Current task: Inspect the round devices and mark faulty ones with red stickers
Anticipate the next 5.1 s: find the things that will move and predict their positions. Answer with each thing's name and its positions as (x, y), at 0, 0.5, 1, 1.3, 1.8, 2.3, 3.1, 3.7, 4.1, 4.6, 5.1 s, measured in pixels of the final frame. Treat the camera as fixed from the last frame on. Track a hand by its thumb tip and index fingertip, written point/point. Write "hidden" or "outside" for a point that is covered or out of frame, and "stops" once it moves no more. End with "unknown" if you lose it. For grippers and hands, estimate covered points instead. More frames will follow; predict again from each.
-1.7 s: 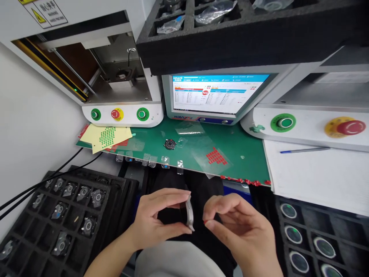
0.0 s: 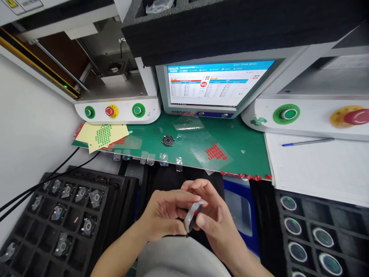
round black device with silver rim: (193, 216) (192, 211) (193, 218) (194, 219) (197, 219) (208, 227) (205, 223) (203, 226) (207, 220) (227, 154) (229, 137)
small red sticker: (196, 212) (194, 208) (199, 214) (202, 217) hidden hidden (202, 209) hidden hidden hidden hidden
left hand: (189, 235)/(200, 200) (196, 209)/(195, 215) (193, 213)/(202, 221) (197, 220)/(203, 222) (199, 221)/(209, 215) (213, 231)/(225, 213) (203, 207)/(213, 221) (204, 219)/(209, 223) (206, 208)/(207, 216) (181, 149)/(181, 143) (174, 135)/(173, 127)
right hand: (198, 216)/(193, 191) (208, 208)/(198, 199) (212, 212)/(206, 213) (206, 213)/(206, 215) (202, 210)/(194, 206) (214, 214)/(208, 221) (195, 232)/(223, 215) (203, 237)/(234, 218) (205, 238)/(234, 223) (224, 163)/(230, 153) (227, 142)/(221, 136)

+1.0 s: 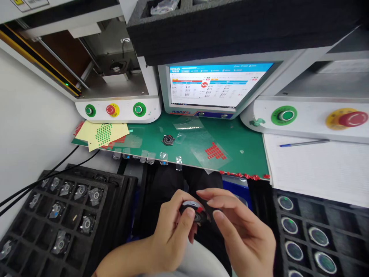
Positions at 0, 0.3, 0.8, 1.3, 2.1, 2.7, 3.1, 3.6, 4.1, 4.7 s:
round black device with silver rim: (194, 212) (194, 213) (197, 214) (208, 220) (205, 217) (203, 220) (207, 214) (226, 152) (228, 136) (233, 135)
round black device: (168, 140) (168, 140) (168, 140) (168, 140) (168, 140) (168, 140) (168, 140) (168, 140) (168, 133) (198, 141)
left hand: (193, 208)/(202, 217) (198, 215)/(203, 218) (199, 217)/(208, 211) (213, 224)/(225, 208) (203, 201)/(213, 215) (205, 212)/(209, 218) (206, 203)/(207, 212) (181, 147)/(181, 142) (175, 134)/(173, 126) (209, 136)/(207, 135)
right hand: (211, 207)/(206, 208) (206, 208)/(206, 209) (203, 205)/(195, 201) (214, 209)/(208, 215) (195, 227)/(223, 209) (204, 232)/(234, 212) (205, 232)/(234, 216) (223, 161)/(229, 151) (226, 141)/(220, 135) (202, 142)/(195, 133)

